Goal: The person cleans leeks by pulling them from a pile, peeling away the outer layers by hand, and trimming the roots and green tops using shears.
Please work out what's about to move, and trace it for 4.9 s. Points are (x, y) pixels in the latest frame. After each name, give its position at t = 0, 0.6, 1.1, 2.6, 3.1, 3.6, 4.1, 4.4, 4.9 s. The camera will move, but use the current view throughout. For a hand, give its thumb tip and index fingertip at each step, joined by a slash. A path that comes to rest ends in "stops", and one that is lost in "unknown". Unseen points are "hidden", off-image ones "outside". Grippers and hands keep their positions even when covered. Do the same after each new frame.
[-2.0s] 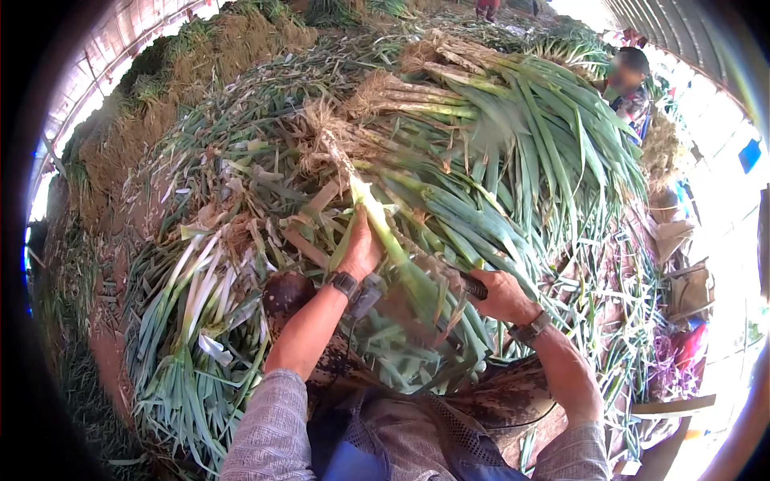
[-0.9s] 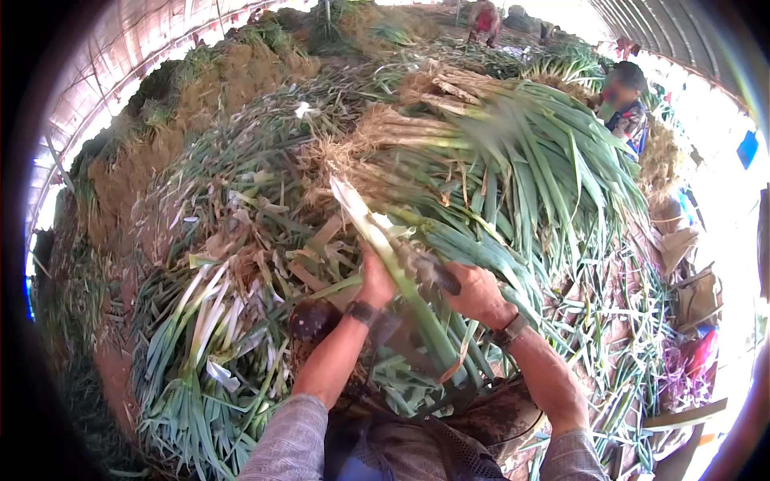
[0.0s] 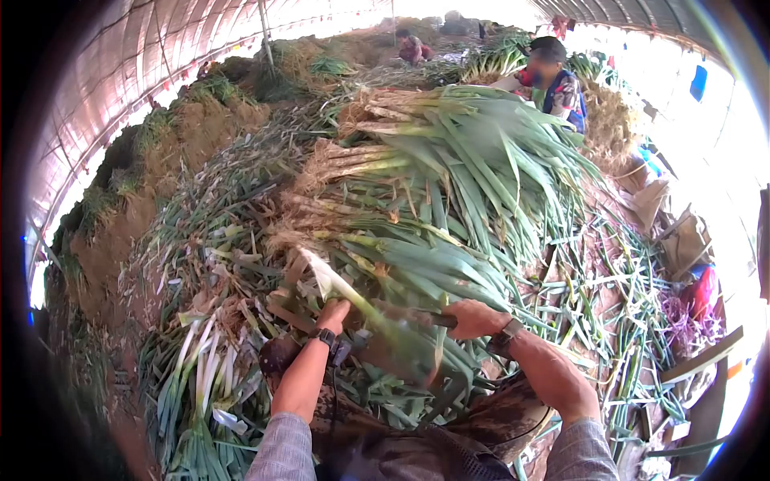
black-handled cutting tool: (423, 317) (422, 321) (419, 320) (380, 291) (386, 299) (409, 308) (392, 301) (412, 292) (423, 306)
thick leek with roots: (371, 313) (367, 307) (366, 307) (366, 290) (375, 306) (392, 314) (372, 294) (369, 309) (354, 295)
left hand: (352, 298)/(351, 292) (342, 270)/(332, 271) (344, 273)/(326, 270) (341, 247)/(339, 246) (338, 270)/(336, 253) (213, 225)/(214, 235) (363, 281)/(376, 286) (340, 277)/(365, 280) (309, 256)/(335, 255)
right hand: (451, 330)/(446, 318) (450, 330)/(441, 319) (446, 327)/(440, 316) (382, 313)/(388, 305) (396, 329)/(400, 317) (416, 339)/(413, 322) (399, 314)/(411, 303) (424, 309)/(428, 293) (440, 319)/(447, 305)

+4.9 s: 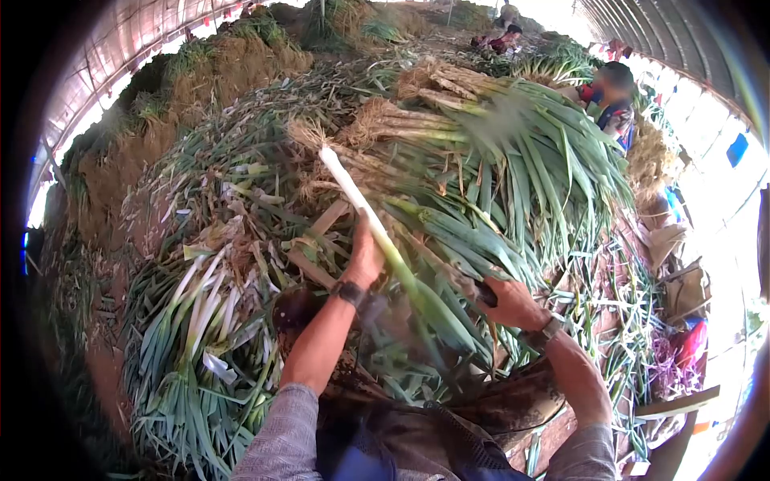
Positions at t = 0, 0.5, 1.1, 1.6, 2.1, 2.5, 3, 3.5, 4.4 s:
black-handled cutting tool: (464, 284) (473, 308) (464, 295) (445, 257) (420, 228) (420, 252) (468, 271) (479, 266) (483, 281)
thick leek with roots: (395, 259) (390, 275) (388, 280) (379, 272) (388, 268) (368, 282) (271, 198) (161, 222) (188, 290)
left hand: (357, 209)/(382, 214) (365, 226)/(358, 236) (378, 242)/(380, 248) (359, 227)/(381, 248) (350, 236)/(377, 252) (345, 241)/(375, 258) (243, 139)/(270, 146) (179, 180)/(170, 182) (383, 185)/(391, 177)
right hand: (479, 300)/(488, 287) (487, 320)/(488, 303) (480, 310)/(483, 299) (459, 272)/(466, 256) (435, 243)/(443, 224) (454, 262)/(452, 248) (483, 289)/(485, 277) (485, 290)/(492, 281) (493, 295)/(500, 286)

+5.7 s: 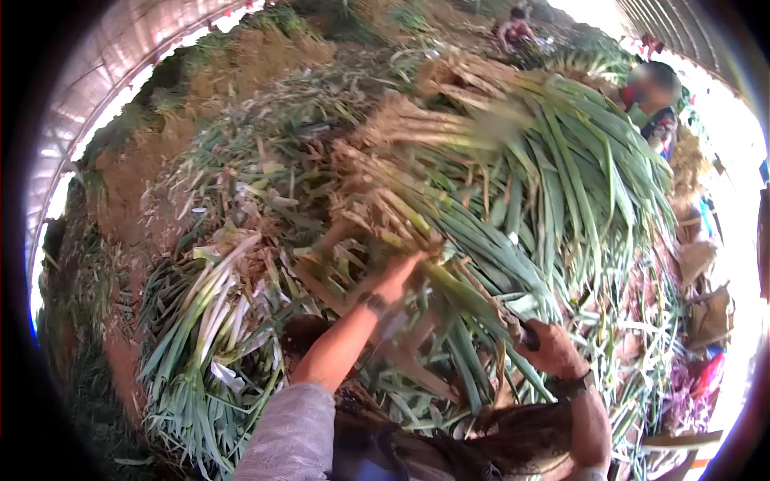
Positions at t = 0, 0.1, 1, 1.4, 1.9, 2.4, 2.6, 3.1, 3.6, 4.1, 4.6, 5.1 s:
black-handled cutting tool: (511, 325) (512, 333) (504, 335) (500, 344) (470, 317) (473, 314) (481, 330) (489, 330) (490, 326) (493, 332) (483, 337) (482, 338)
slender leek with roots: (421, 262) (437, 292) (441, 293) (440, 295) (436, 298) (431, 299) (437, 298) (434, 306) (452, 311) (462, 335) (461, 339) (456, 336)
left hand: (421, 248)/(423, 252) (433, 275)/(435, 279) (431, 271)/(430, 272) (401, 265)/(428, 273) (396, 270)/(429, 275) (383, 272)/(364, 256) (378, 289)/(366, 269) (389, 266)/(384, 278) (429, 285)/(432, 277) (454, 323)/(454, 311) (453, 334)/(463, 323) (447, 324)/(453, 316)
right hand: (519, 345)/(526, 329) (520, 352)/(529, 338) (513, 350)/(521, 338) (513, 357)/(518, 350) (488, 326)/(494, 318) (485, 328)/(493, 316) (493, 343)/(499, 329) (497, 346)/(508, 334) (499, 337)/(507, 329) (506, 341)/(513, 332) (496, 347)/(500, 337) (493, 348)/(501, 338)

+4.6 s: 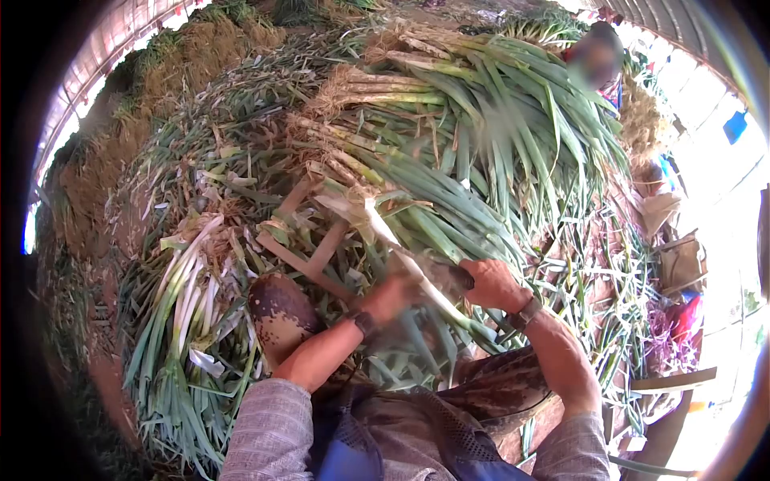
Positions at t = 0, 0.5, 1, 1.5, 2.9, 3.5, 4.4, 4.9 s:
black-handled cutting tool: (446, 273) (446, 275) (426, 263) (431, 262) (441, 248) (462, 262) (432, 255) (408, 238)
slender leek with roots: (427, 286) (421, 283) (412, 284) (399, 262) (162, 268) stops
leek with long green leaves: hidden hidden hidden hidden (381, 234) (402, 246) (408, 261) (400, 256)
left hand: (417, 277)/(425, 265) (410, 267)/(415, 260) (404, 270)/(416, 263) (351, 226)/(361, 224) (372, 228)/(372, 229) (398, 226)/(395, 222) (388, 244)/(393, 244) (387, 244)/(394, 244)
right hand: (461, 281)/(464, 272) (458, 284)/(464, 274) (438, 274)/(443, 258) (443, 278)/(448, 265) (455, 263)/(464, 258) (471, 275)/(478, 265) (448, 263)/(452, 255) (420, 249)/(425, 237)

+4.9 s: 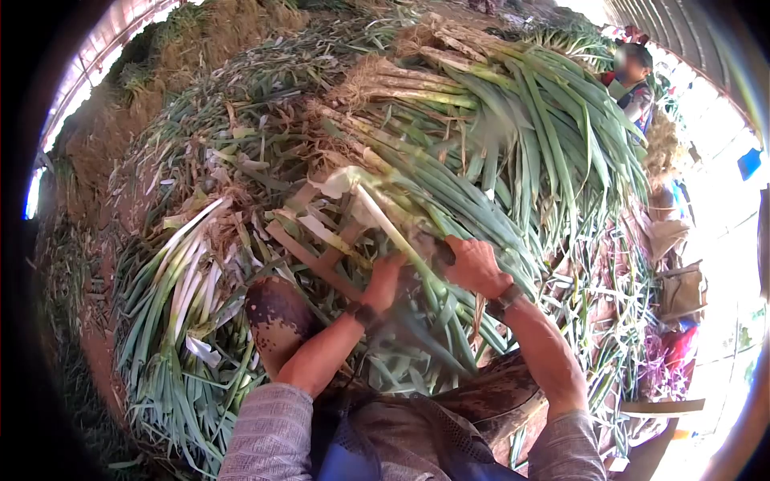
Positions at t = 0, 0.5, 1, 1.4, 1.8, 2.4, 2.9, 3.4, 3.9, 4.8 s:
black-handled cutting tool: (431, 247) (427, 241) (420, 237) (425, 240) (434, 278) (469, 249) (489, 231) (539, 216) (503, 262) (451, 294)
leek with long green leaves: (416, 261) (414, 259) (414, 260) (412, 262) (349, 236) (214, 173) (86, 255) (152, 265) stops
leek with yellowish outer skin: hidden hidden hidden hidden hidden hidden hidden hidden (427, 227) (399, 266)
left hand: (406, 249)/(413, 250) (406, 250)/(411, 250) (407, 250)/(413, 248) (404, 249)/(411, 251) (319, 197)/(335, 202) (224, 86)/(227, 100) (91, 217)/(81, 207) (399, 232)/(401, 233) (405, 208)/(407, 206) (376, 236)/(386, 240)
right hand: (443, 260)/(448, 247) (437, 256)/(443, 243) (429, 245)/(439, 237) (435, 253)/(443, 242) (464, 295)/(461, 278) (479, 271)/(487, 260) (489, 254)/(493, 248) (520, 230)/(522, 239) (506, 281)/(515, 270) (467, 304)/(471, 292)

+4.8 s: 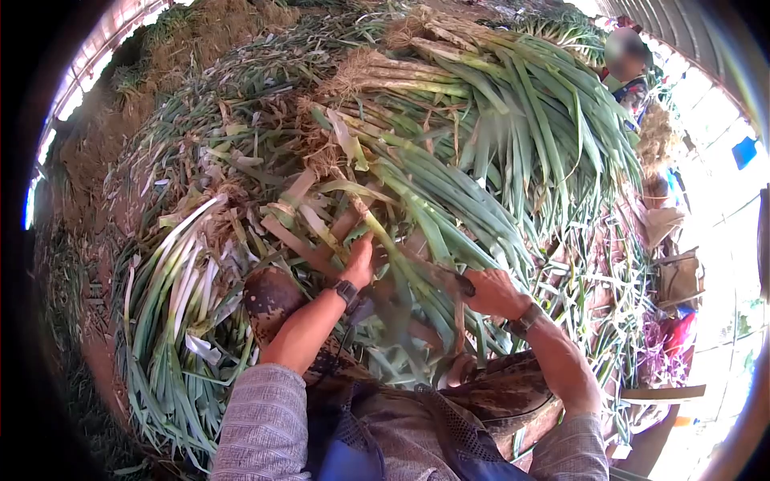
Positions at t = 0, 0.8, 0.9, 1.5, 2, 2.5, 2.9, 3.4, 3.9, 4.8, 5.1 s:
black-handled cutting tool: (448, 280) (448, 286) (441, 275) (435, 259) (440, 265) (435, 253) (433, 251) (425, 244) (424, 240) (411, 240) (420, 241)
leek with yellowish outer skin: (395, 255) (388, 251) (389, 252) (389, 254) (389, 257) (397, 248) (403, 253) (406, 253) (400, 252) (388, 259) (376, 266)
left hand: (372, 225)/(382, 230) (368, 226)/(377, 229) (370, 226)/(378, 229) (372, 234)/(378, 232) (373, 233)/(366, 222) (377, 212)/(378, 213) (384, 216)/(384, 217) (394, 225)/(389, 215) (390, 230)/(390, 220) (368, 215)/(379, 227) (335, 201)/(372, 224)
right hand: (464, 290)/(467, 277) (466, 291)/(467, 282) (459, 284)/(461, 276) (454, 276)/(456, 263) (459, 277)/(461, 266) (451, 265)/(453, 252) (450, 257)/(452, 246) (438, 251)/(440, 242) (436, 248)/(439, 241) (427, 245)/(427, 231) (436, 249)/(433, 234)

